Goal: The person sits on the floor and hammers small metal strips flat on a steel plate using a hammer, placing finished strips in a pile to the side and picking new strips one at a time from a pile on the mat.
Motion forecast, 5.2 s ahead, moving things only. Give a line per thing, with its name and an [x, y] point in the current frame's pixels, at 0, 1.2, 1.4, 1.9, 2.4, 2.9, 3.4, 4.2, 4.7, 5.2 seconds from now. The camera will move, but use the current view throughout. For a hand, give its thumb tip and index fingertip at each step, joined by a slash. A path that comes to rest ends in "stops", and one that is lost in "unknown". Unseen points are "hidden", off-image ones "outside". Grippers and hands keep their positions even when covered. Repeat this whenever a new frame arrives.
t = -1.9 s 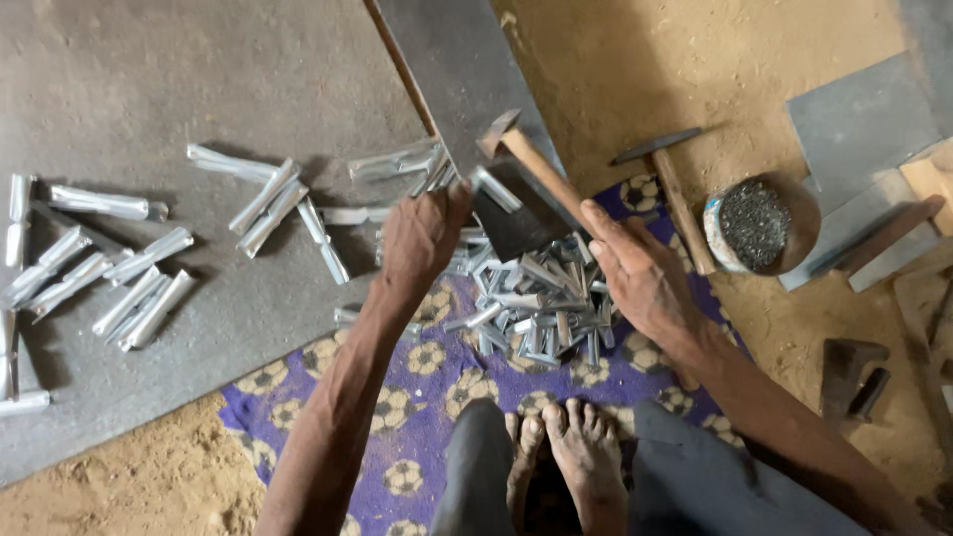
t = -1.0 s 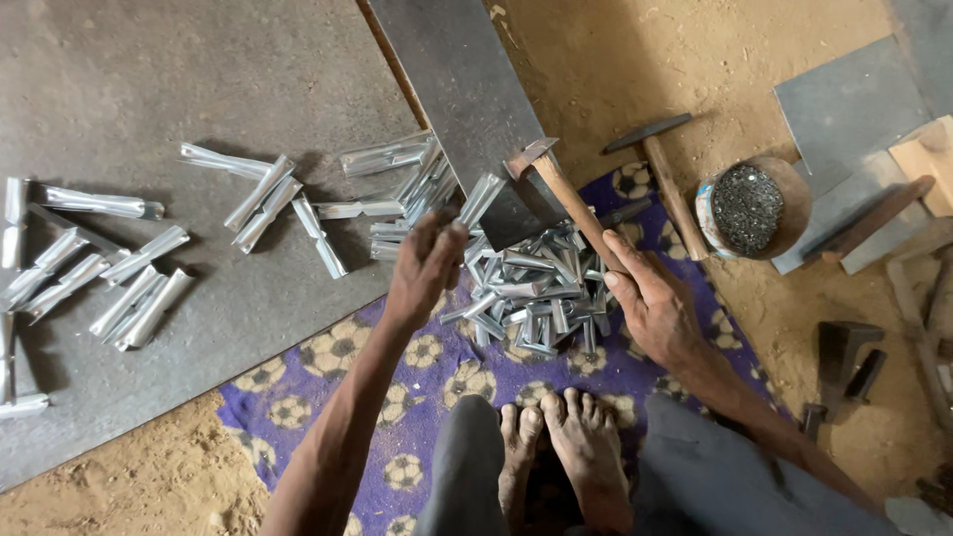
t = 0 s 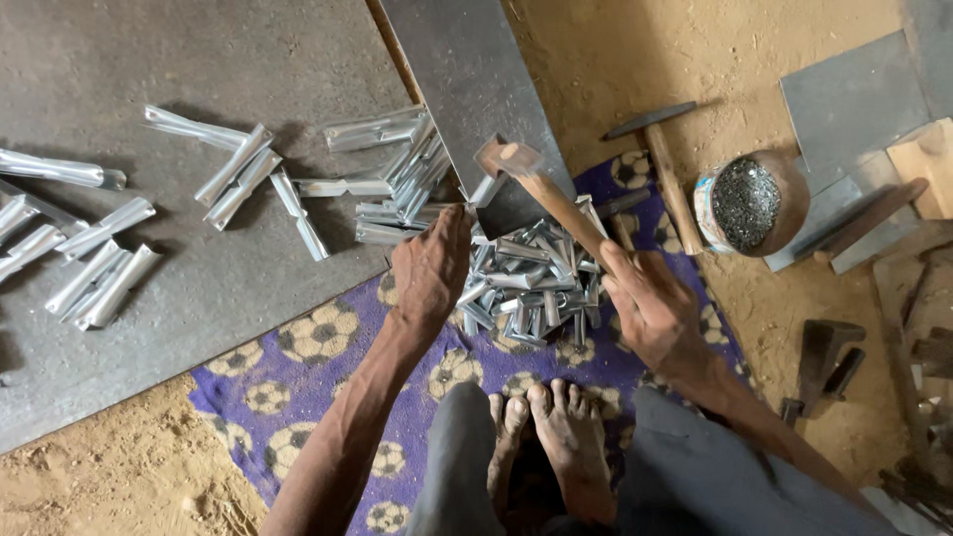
wooden-handled hammer with rusty head: [557, 205] [550, 232] [546, 221] [536, 184] [536, 184] [536, 184] [532, 191] [543, 197] [595, 211] [573, 202]
folded silver metal strip: [472, 208] [473, 212] [470, 202] [515, 275] [539, 288] [568, 229] [472, 176] [444, 173] [487, 178] [487, 176]
left hand: [468, 216]/[460, 213] [463, 212]/[474, 238] [461, 212]/[473, 238] [506, 275]/[492, 263] [520, 297]/[518, 274] [504, 280]/[520, 257] [453, 193]/[460, 219] [430, 174]/[435, 204] [472, 196]/[470, 189] [469, 200]/[465, 193]
right hand: [606, 279]/[608, 238] [599, 295]/[599, 261] [596, 290]/[597, 254] [555, 283]/[554, 250] [537, 329]/[513, 293] [535, 236]/[527, 223] [558, 257]/[566, 233] [575, 281]/[575, 233] [616, 293]/[625, 252] [608, 278]/[614, 236]

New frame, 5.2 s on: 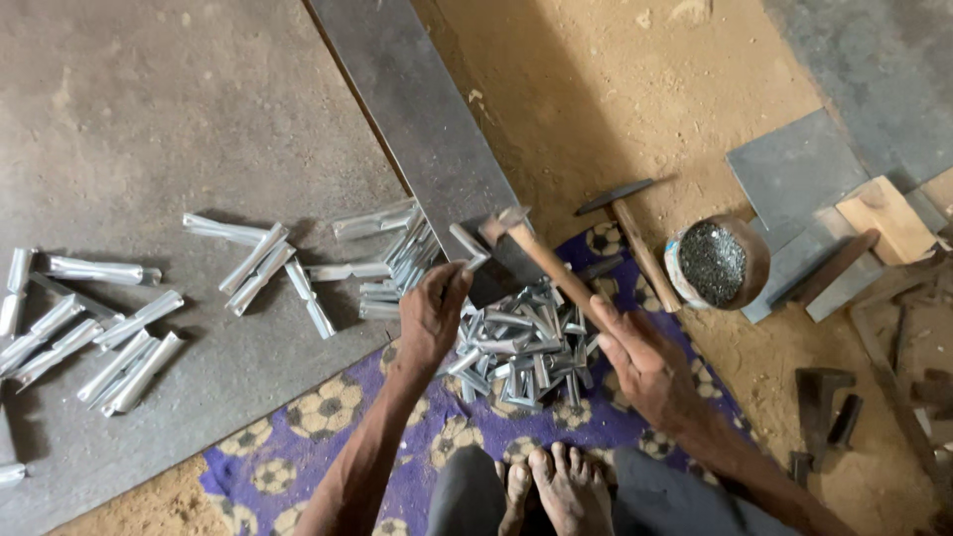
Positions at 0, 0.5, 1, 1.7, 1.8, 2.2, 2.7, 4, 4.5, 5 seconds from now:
wooden-handled hammer with rusty head: [554, 270] [525, 258] [560, 256] [576, 280] [585, 287] [550, 275] [538, 241] [521, 260] [555, 268] [566, 269]
folded silver metal strip: [476, 252] [485, 251] [480, 248] [465, 235] [466, 235] [468, 236] [469, 236] hidden hidden hidden
folded silver metal strip: hidden hidden hidden hidden hidden hidden hidden hidden [460, 286] [458, 265]
left hand: [463, 274]/[460, 268] [480, 267]/[474, 278] [477, 266]/[473, 270] [445, 242]/[447, 280] [450, 241]/[440, 282] [452, 243]/[442, 278] [455, 244]/[441, 282] [449, 231]/[443, 229] [453, 287]/[463, 291] [455, 276]/[451, 281]
right hand: [598, 338]/[598, 298] [589, 324]/[580, 281] [612, 337]/[609, 294] [621, 357]/[621, 318] [625, 360]/[630, 322] [603, 333]/[598, 302] [583, 310]/[580, 273] [560, 331]/[554, 292] [597, 337]/[595, 298] [609, 342]/[611, 305]

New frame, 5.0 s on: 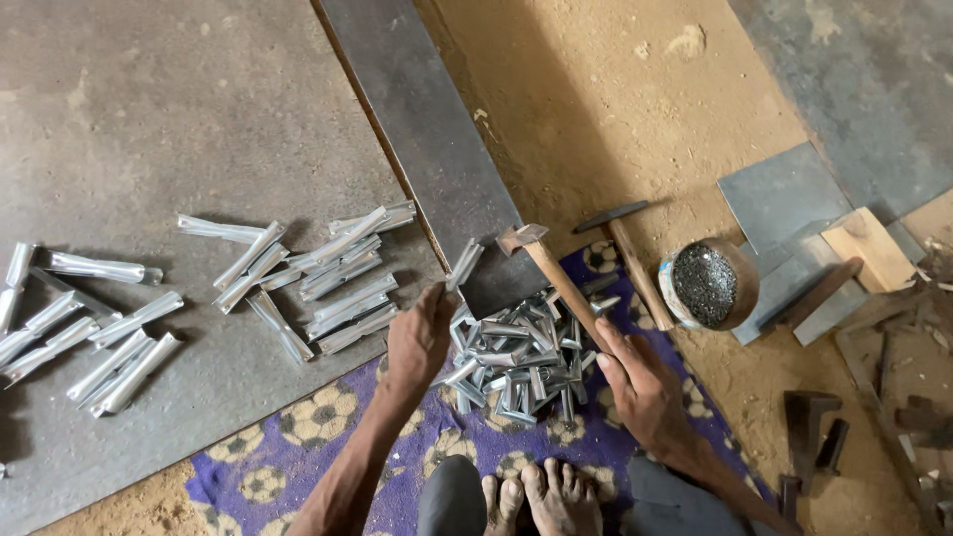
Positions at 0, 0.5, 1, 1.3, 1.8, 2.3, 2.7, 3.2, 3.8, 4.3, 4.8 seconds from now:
wooden-handled hammer with rusty head: [563, 286] [547, 293] [541, 277] [559, 277] [540, 296] [534, 286] [527, 289] [527, 289] [527, 289] [528, 284] [542, 294]
folded silver metal strip: [456, 278] [466, 279] [465, 281] [462, 280] [460, 282] [441, 269] [510, 335] [527, 379] [536, 357] [467, 279] [474, 275]
left hand: [452, 289]/[448, 294] [463, 293]/[459, 294] [464, 300]/[455, 299] [460, 291]/[466, 313] [453, 286]/[463, 312] [438, 285]/[443, 301] [509, 355]/[497, 342] [520, 378]/[510, 362] [543, 387]/[521, 324] [461, 290]/[470, 312] [467, 287]/[479, 311]
right hand: [603, 360]/[606, 323] [593, 357]/[590, 327] [588, 344]/[586, 306] [594, 346]/[596, 311] [583, 359]/[585, 325] [572, 346]/[567, 310] [537, 364]/[534, 339] [525, 397]/[514, 359] [536, 375]/[531, 348] [553, 327]/[567, 282] [602, 366]/[600, 312]

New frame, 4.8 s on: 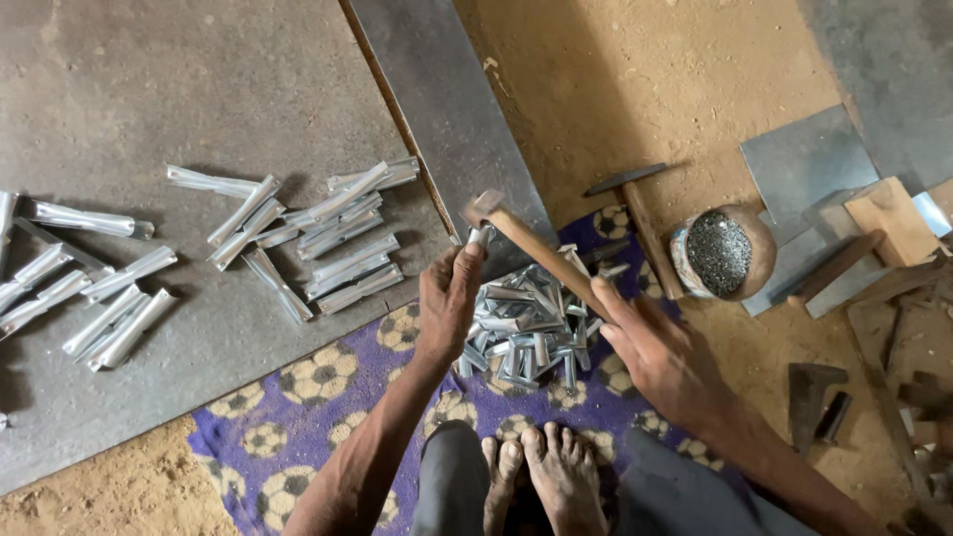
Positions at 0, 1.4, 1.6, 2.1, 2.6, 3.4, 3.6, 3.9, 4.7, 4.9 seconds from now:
wooden-handled hammer with rusty head: [548, 259] [533, 243] [551, 243] [570, 266] [578, 288] [551, 226] [530, 228] [550, 233] [557, 254] [565, 258]
folded silver metal strip: [478, 238] [489, 229] [486, 228] [483, 232] [470, 214] [474, 217] [476, 217] hidden hidden hidden
folded silver metal strip: hidden hidden hidden hidden hidden hidden hidden hidden [423, 215] [462, 243]
left hand: [471, 251]/[482, 275] [484, 239]/[476, 260] [481, 244]/[474, 256] [475, 256]/[467, 253] [458, 217]/[440, 260] [457, 222]/[435, 264] [466, 227]/[449, 267] [396, 199]/[382, 187] [406, 242]/[416, 234] [455, 258]/[440, 223]
right hand: [607, 335]/[608, 280] [596, 313]/[587, 265] [610, 319]/[604, 276] [606, 344]/[607, 304] [617, 354]/[621, 321] [590, 298]/[588, 263] [582, 294]/[578, 258] [591, 307]/[590, 265] [597, 323]/[596, 281] [604, 332]/[605, 291]

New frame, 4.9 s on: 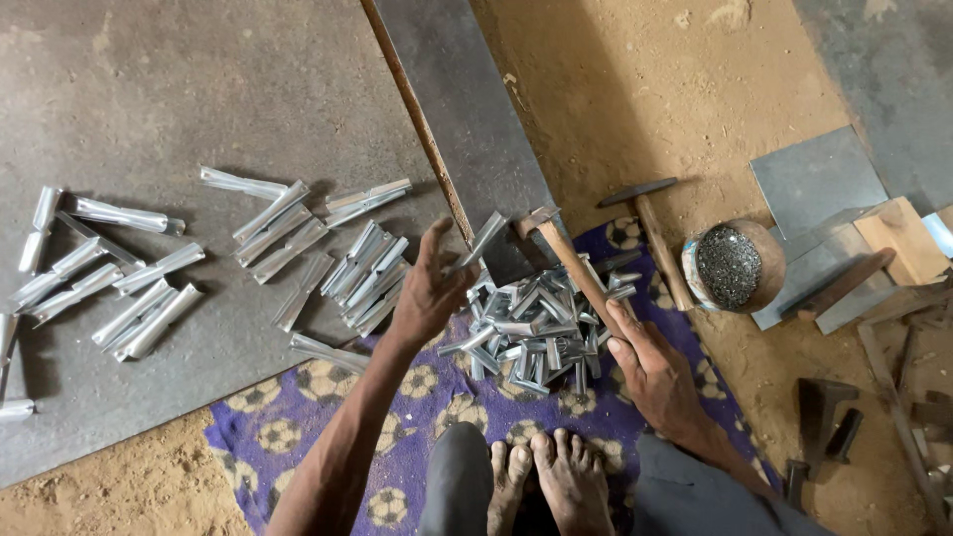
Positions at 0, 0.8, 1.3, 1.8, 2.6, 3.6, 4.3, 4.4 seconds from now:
wooden-handled hammer with rusty head: [576, 268] [554, 280] [570, 259] [566, 264] [529, 266] [525, 272] [544, 253] [544, 254]
folded silver metal strip: [476, 250] [486, 255] [487, 256] [486, 257] [432, 252] [508, 339] [477, 256] [478, 246]
left hand: [469, 264]/[455, 231] [483, 273]/[474, 256] [484, 271]/[476, 273] [472, 274]/[486, 291] [437, 227]/[435, 218] [576, 356]/[592, 334] [473, 266]/[482, 280] [468, 256]/[475, 275]
right hand: [614, 342]/[616, 301] [608, 344]/[607, 310] [610, 332]/[612, 293] [610, 338]/[610, 303] [561, 327]/[557, 294] [495, 355]/[493, 339] [556, 308]/[582, 266] [562, 313]/[580, 283]

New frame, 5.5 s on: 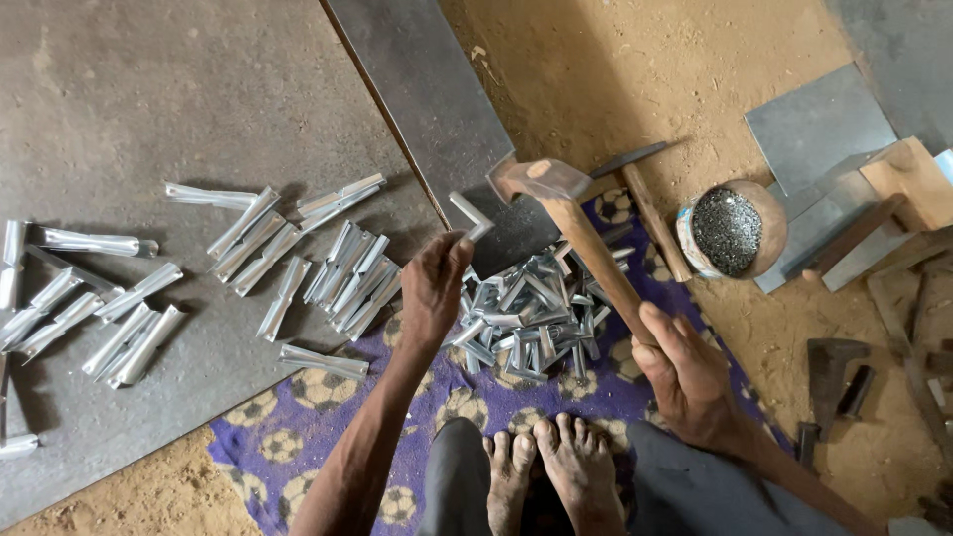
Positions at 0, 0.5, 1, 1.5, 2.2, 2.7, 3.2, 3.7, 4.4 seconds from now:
wooden-handled hammer with rusty head: [593, 250] [554, 261] [548, 216] [557, 258] [571, 276] [561, 231] [529, 214] [549, 225] [550, 227]
folded silver metal strip: [478, 222] [473, 219] [477, 211] [473, 214] [464, 208] [467, 207] [471, 210] hidden hidden
notched silver metal strip: [341, 199] [341, 199] [341, 199] [341, 199] [341, 199] [341, 199] [341, 199] [350, 197] [339, 260]
left hand: [463, 243]/[467, 242] [467, 240]/[465, 240] [475, 229]/[469, 251] [469, 237]/[463, 249] [449, 209]/[433, 256] [449, 214]/[438, 254] [460, 220]/[452, 258] [351, 205]/[335, 177] [296, 288]/[267, 264]
right hand: [641, 352]/[647, 311] [617, 335]/[612, 295] [608, 301]/[603, 256] [621, 336]/[617, 292] [619, 347]/[619, 309] [608, 309]/[607, 273] [591, 296]/[585, 254] [602, 309]/[599, 265] [601, 310]/[597, 266]

